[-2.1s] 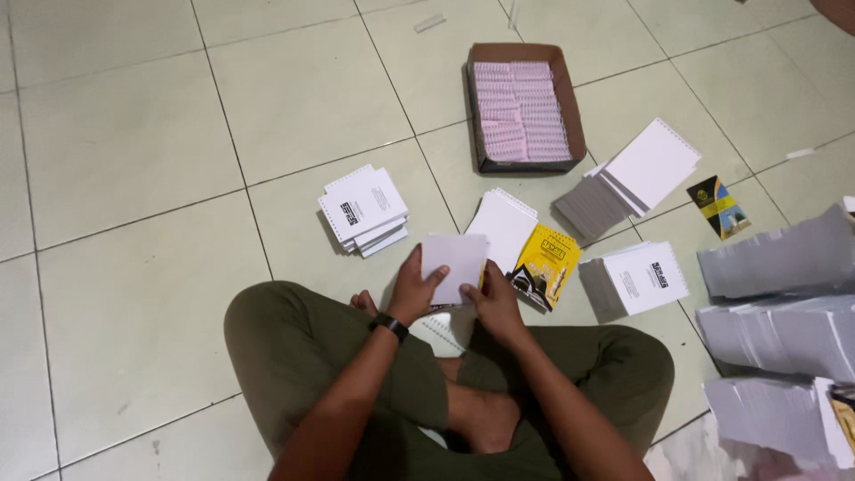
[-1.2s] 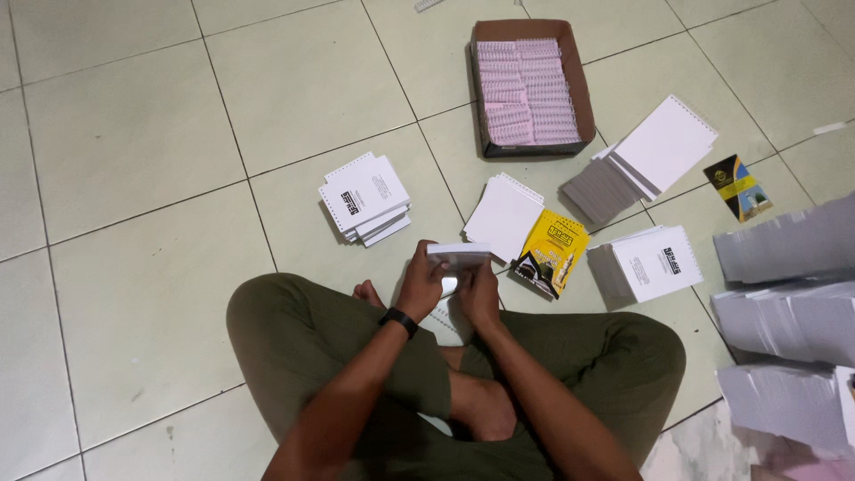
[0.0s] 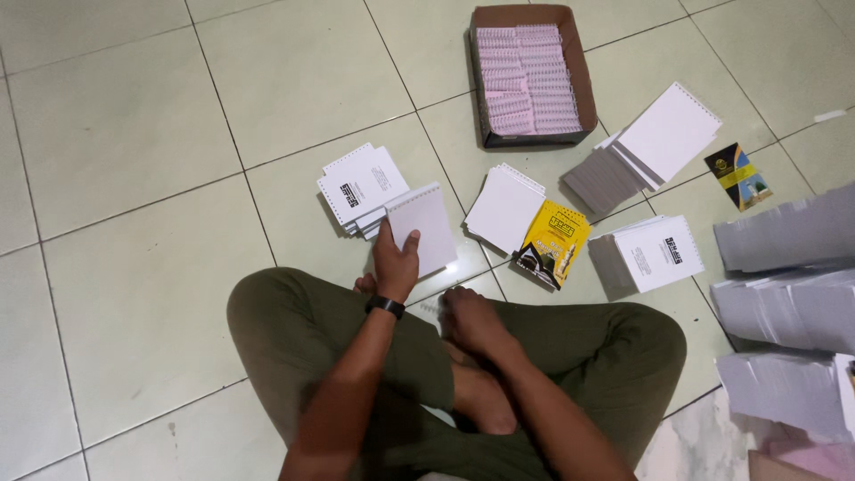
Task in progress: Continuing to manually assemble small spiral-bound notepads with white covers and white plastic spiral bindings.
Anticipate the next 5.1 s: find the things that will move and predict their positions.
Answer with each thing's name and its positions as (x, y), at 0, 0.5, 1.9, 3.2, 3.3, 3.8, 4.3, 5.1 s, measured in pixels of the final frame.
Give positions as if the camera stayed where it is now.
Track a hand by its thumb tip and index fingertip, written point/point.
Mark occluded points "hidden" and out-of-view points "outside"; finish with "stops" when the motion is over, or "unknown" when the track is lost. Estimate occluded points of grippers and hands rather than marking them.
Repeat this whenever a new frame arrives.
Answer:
white notepad with punched edge: (422, 231) (468, 295) (480, 303) (480, 308) stops
white spiral binding: (433, 309) (488, 249) (507, 254) (510, 261) (511, 262) (508, 267) (506, 264) (503, 262)
left hand: (419, 229)/(391, 213) (474, 287)/(477, 267) (488, 292)/(494, 263) (490, 297)/(489, 265) (492, 299)/(492, 267) (491, 299)/(485, 268) (490, 295)/(483, 264) (477, 291)/(469, 259)
right hand: (450, 320)/(445, 303) (501, 265)/(501, 238) (497, 269)/(500, 257) (496, 261)/(494, 262) (497, 263)/(496, 262) (499, 269)/(502, 271) (499, 270)/(505, 277) (496, 277)/(504, 279)

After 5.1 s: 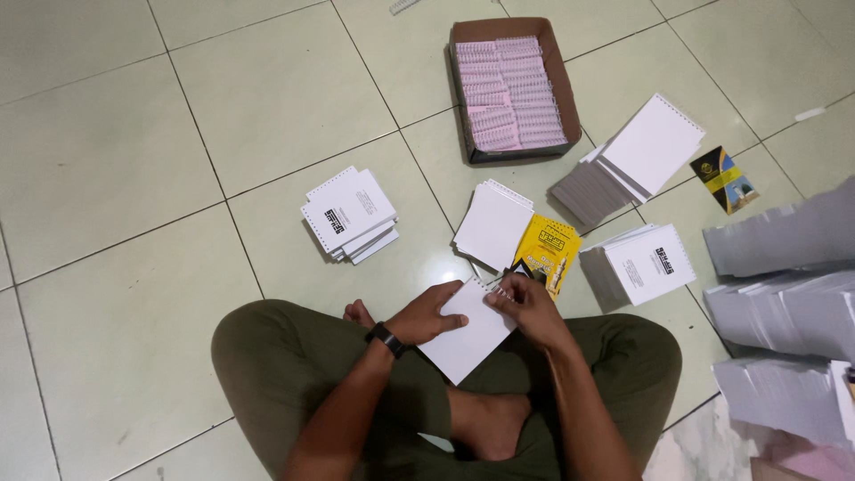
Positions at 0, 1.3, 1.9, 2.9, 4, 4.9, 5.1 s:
left hand: (469, 316)/(459, 280) (471, 311)/(474, 294) (489, 311)/(471, 272) (488, 324)/(480, 288) (478, 319)/(473, 282) (471, 307)/(474, 290) (481, 315)/(470, 280)
right hand: (487, 300)/(496, 300) (504, 293)/(508, 290) (501, 292)/(506, 293) (488, 299)/(489, 293) (489, 301)/(496, 301) (497, 291)/(502, 289) (490, 289)/(492, 285)

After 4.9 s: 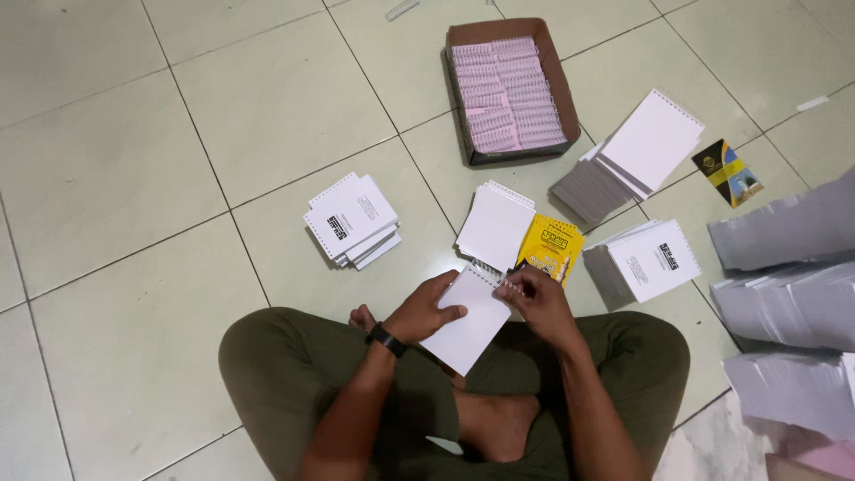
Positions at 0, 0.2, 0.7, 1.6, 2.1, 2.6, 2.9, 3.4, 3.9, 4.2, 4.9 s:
white notepad with punched edge: (468, 319) (466, 331) (468, 332) (466, 282) (653, 133) stops
white spiral binding: (490, 274) (491, 284) (495, 283) (465, 251) (677, 99) stops
left hand: (470, 307)/(472, 290) (480, 314)/(470, 280) (478, 315)/(470, 279) (450, 296)/(444, 286) (456, 337)/(447, 324) (456, 345)/(448, 344) (453, 325)/(446, 328) (454, 322)/(442, 317) (442, 361)/(434, 361) (414, 399)/(413, 407) (337, 234)/(305, 231)
right hand: (497, 290)/(502, 288) (490, 288)/(492, 285) (482, 281)/(484, 280) (477, 307)/(482, 293) (653, 160)/(683, 145) (658, 165)/(687, 161) (604, 253)/(616, 246) (473, 334)/(494, 325) (494, 382)/(491, 356) (462, 412)/(463, 394) (366, 212)/(380, 192)

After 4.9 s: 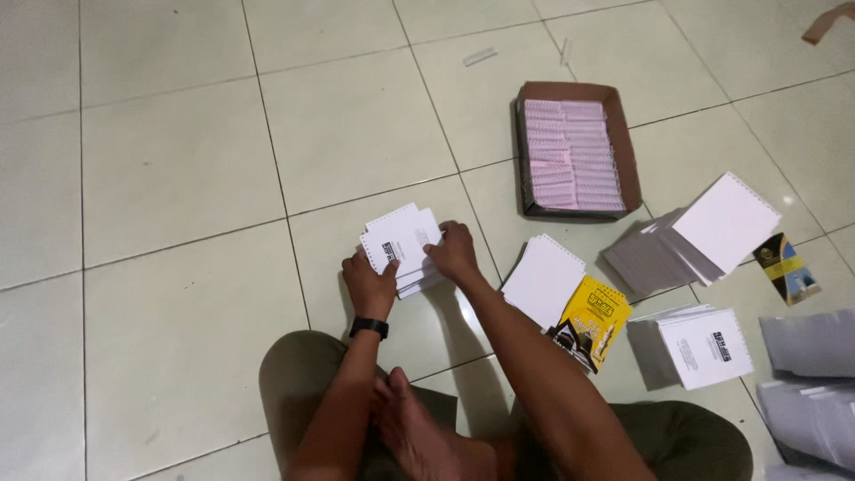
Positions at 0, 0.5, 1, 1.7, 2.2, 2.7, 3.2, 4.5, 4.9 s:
block of white pages with black logo: (403, 244) (430, 266) (469, 312) (488, 327) (506, 293) (500, 310) (504, 323) (487, 316) (491, 313)
yellow printed cover: (589, 322) (589, 322) (589, 322) (589, 322) (589, 322) (603, 310) (601, 318) (487, 308) (490, 352)
blank white cover sheet: (542, 281) (542, 281) (542, 281) (542, 281) (542, 281) (542, 281) (542, 281) (540, 288) (491, 305)
left hand: (396, 264)/(365, 254) (398, 273)/(393, 258) (437, 311)/(440, 287) (464, 316)/(455, 299) (505, 295)/(490, 282) (500, 311)/(494, 293) (509, 326)/(503, 306) (482, 302)/(479, 293) (483, 296)/(454, 281)
right hand: (426, 246)/(441, 229) (452, 277)/(474, 241) (497, 332)/(505, 310) (502, 352)/(506, 342) (529, 350)/(553, 324) (583, 342)/(582, 337) (613, 339)/(608, 337) (557, 304)/(552, 294) (529, 322)/(543, 291)

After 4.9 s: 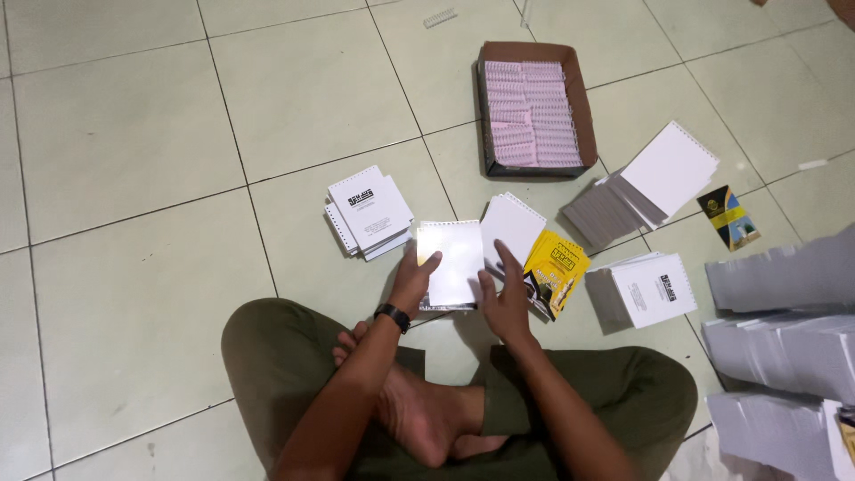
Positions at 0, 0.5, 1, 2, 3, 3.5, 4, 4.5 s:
block of white pages with black logo: (450, 269) (466, 271) (465, 270) (464, 271) (461, 241) (464, 239) (463, 236) (370, 211)
blank white cover sheet: (450, 262) (466, 272) (464, 271) (464, 271) (461, 243) (464, 241) (463, 238) (371, 213)
bunch of white spiral bindings: (514, 148) (514, 148) (514, 148) (514, 148) (513, 149) (509, 153) (539, 89) (471, 256)
left hand: (441, 251)/(414, 241) (455, 272)/(441, 244) (448, 276)/(448, 258) (452, 271)/(438, 252) (450, 233)/(449, 224) (453, 232)/(454, 225) (451, 229)/(449, 218) (358, 210)/(342, 192)
right hand: (485, 272)/(498, 243) (474, 282)/(478, 283) (475, 287)/(479, 284) (469, 296)/(496, 257) (524, 167)/(511, 123) (519, 163)/(511, 142) (522, 92)/(546, 81) (456, 267)/(467, 235)

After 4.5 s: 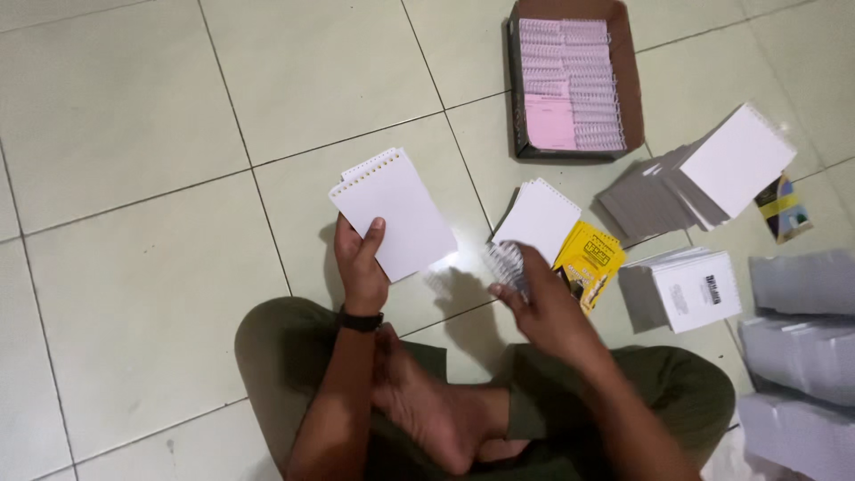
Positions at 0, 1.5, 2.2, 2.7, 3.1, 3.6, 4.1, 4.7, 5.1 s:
block of white pages with black logo: (394, 215) (464, 259) (450, 259) (486, 289) (498, 311) (497, 320) (503, 331) stops
blank white cover sheet: (394, 215) (464, 259) (450, 259) (486, 289) (498, 311) (497, 320) (503, 331) stops
bunch of white spiral bindings: (508, 267) (551, 362) stops
white spiral binding: hidden (516, 299) (529, 310) (539, 273) (526, 269) (525, 278) (533, 289) stops
left hand: (380, 216)/(361, 192) (457, 254)/(434, 228) (440, 254)/(417, 228) (497, 278)/(469, 246) (501, 303)/(501, 289) (501, 307)/(488, 273) (514, 316)/(500, 276) (520, 323)/(508, 284) (511, 317)/(503, 280)
right hand: (493, 284)/(504, 243) (527, 308)/(524, 296) (519, 304)/(523, 299) (559, 277)/(553, 253) (524, 276)/(525, 259) (518, 282)/(522, 270) (525, 298)/(523, 273) (521, 291)/(518, 290) (519, 294)/(521, 286)

